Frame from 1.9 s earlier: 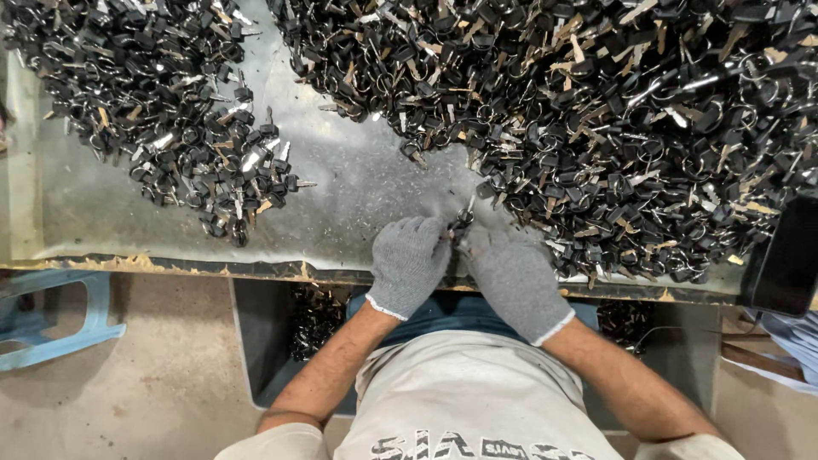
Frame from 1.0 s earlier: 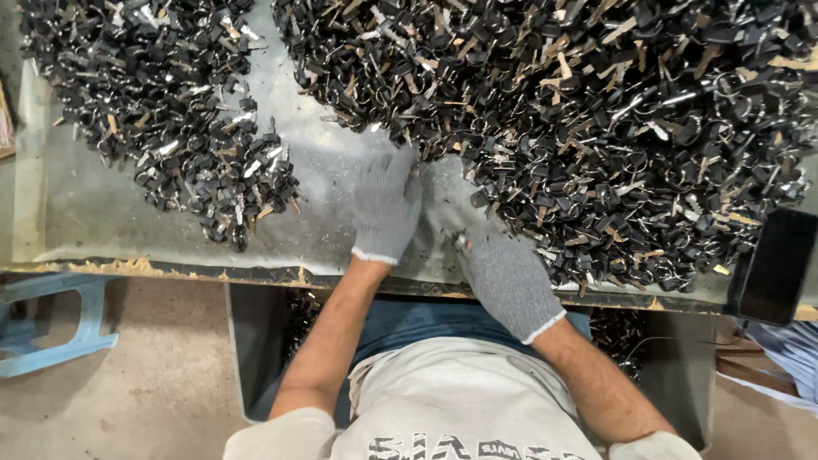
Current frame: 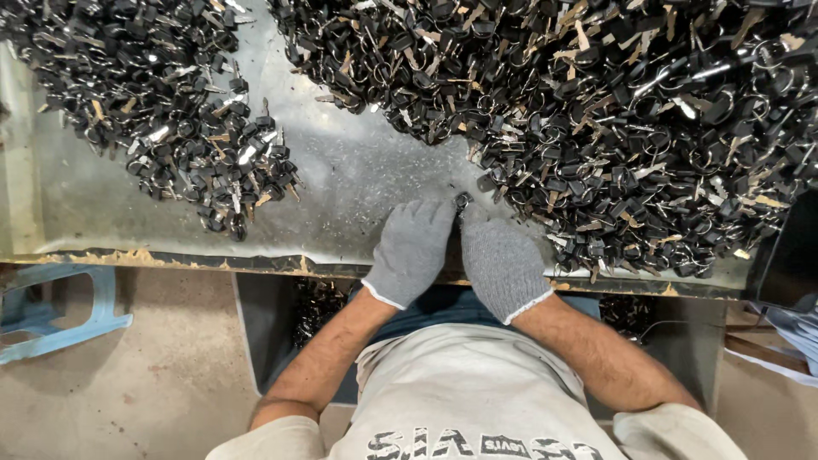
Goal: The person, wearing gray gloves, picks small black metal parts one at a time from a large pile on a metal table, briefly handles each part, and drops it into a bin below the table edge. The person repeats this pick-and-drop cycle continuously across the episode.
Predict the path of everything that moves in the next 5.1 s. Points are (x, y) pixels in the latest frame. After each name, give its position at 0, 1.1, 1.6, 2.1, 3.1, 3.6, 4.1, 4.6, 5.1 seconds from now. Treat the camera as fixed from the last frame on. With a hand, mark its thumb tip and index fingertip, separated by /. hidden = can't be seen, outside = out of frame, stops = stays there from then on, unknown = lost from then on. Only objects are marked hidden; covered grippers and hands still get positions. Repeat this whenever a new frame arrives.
small metal hand tool: hidden hidden hidden hidden hidden (455, 221) (474, 231) (490, 226) (474, 215)
left hand: (442, 230)/(450, 202) (438, 227)/(438, 215) (434, 231)/(440, 201) (437, 223)/(443, 207) (432, 235)/(441, 212) (433, 235)/(435, 214) (442, 234)/(448, 218) (448, 206)/(447, 184) (442, 221)/(444, 202)
right hand: (478, 241)/(478, 221) (469, 228)/(479, 221) (474, 236)/(473, 212) (469, 243)/(477, 238) (466, 236)/(474, 226) (450, 241)/(457, 238) (474, 244)/(489, 218) (485, 241)/(498, 216) (464, 229)/(473, 225)

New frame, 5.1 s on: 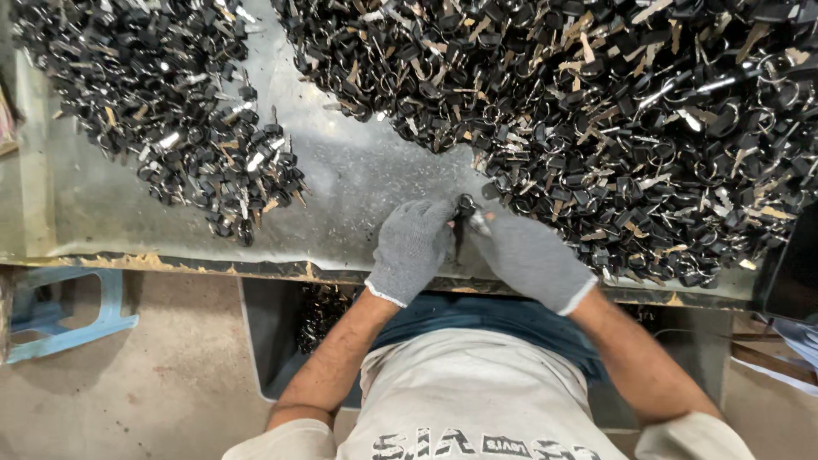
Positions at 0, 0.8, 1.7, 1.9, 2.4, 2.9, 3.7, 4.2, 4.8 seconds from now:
black-headed keys on a ring: (463, 210) (456, 209) (422, 218) (342, 187) (329, 175) stops
black-headed keys on a ring: hidden hidden hidden hidden (471, 210) (457, 190) (463, 208) (455, 201) (460, 220)
left hand: (446, 227)/(449, 208) (443, 233)/(444, 197) (432, 219)/(425, 219) (443, 182)/(431, 156) (465, 219)/(477, 203) (466, 199)/(444, 183) (446, 227)/(446, 209) (441, 231)/(446, 202) (445, 235)/(442, 219)
right hand: (468, 236)/(477, 231) (466, 227)/(479, 213) (476, 246)/(491, 231) (473, 243)/(482, 229) (486, 249)/(493, 229) (474, 244)/(476, 198) (467, 238)/(475, 236) (464, 236)/(471, 202) (472, 257)/(482, 237)

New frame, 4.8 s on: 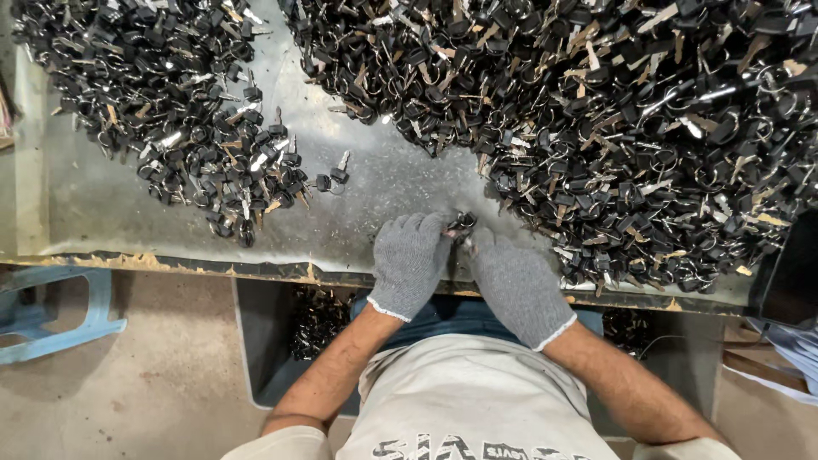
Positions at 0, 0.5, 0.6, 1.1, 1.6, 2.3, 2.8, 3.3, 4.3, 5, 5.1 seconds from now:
black-headed keys on a ring: (460, 225) (455, 221) (454, 222) (454, 215) (453, 215) (456, 212) (468, 206) (465, 222) (303, 203) stops
black-headed keys on a ring: hidden hidden hidden hidden hidden hidden (483, 162) (483, 162) (481, 162) (454, 220) (457, 219)
small metal hand tool: hidden (464, 247) (454, 259) (468, 228) (468, 231) (469, 231) (474, 232) (478, 234) hidden (471, 238) (464, 235)
left hand: (445, 239)/(443, 224) (444, 236)/(437, 230) (445, 225)/(442, 202) (446, 235)/(446, 212) (445, 235)/(446, 217) (445, 235)/(449, 211) (444, 241)/(452, 215) (448, 235)/(442, 224) (477, 168)/(472, 147) (444, 235)/(447, 215) (442, 234)/(442, 220)
right hand: (472, 262)/(482, 242) (467, 265)/(476, 231) (450, 270)/(457, 235) (468, 249)/(477, 232) (471, 252)/(475, 219) (471, 244)/(488, 233) (470, 239)/(479, 229) (488, 255)/(493, 232) (472, 250)/(483, 234) (470, 260)/(482, 242) (466, 255)/(475, 224)

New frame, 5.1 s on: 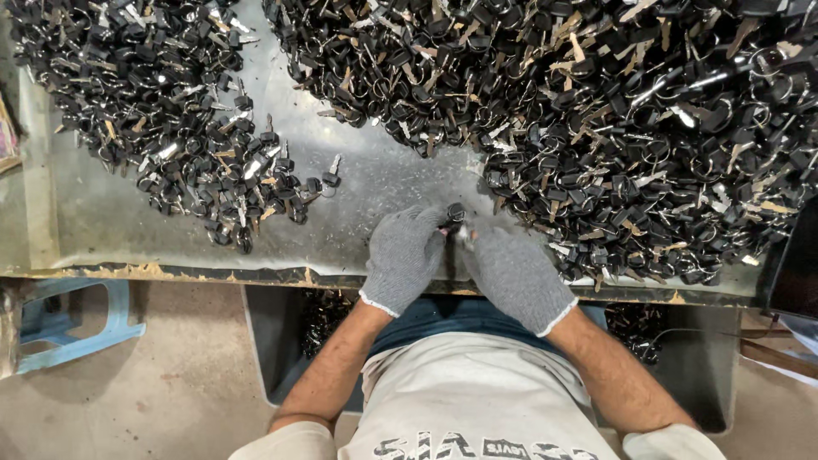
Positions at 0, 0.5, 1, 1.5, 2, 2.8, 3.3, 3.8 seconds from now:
left hand: (441, 232)/(440, 218) (433, 233)/(438, 200) (436, 229)/(439, 213) (433, 234)/(444, 204) (434, 241)/(432, 237) (443, 227)/(441, 199) (441, 232)/(441, 211) (433, 230)/(436, 195)
right hand: (465, 252)/(474, 221) (459, 244)/(474, 227) (470, 228)/(485, 226) (459, 233)/(468, 225) (462, 246)/(470, 237) (475, 242)/(487, 223) (470, 237)/(481, 218) (465, 240)/(474, 215)

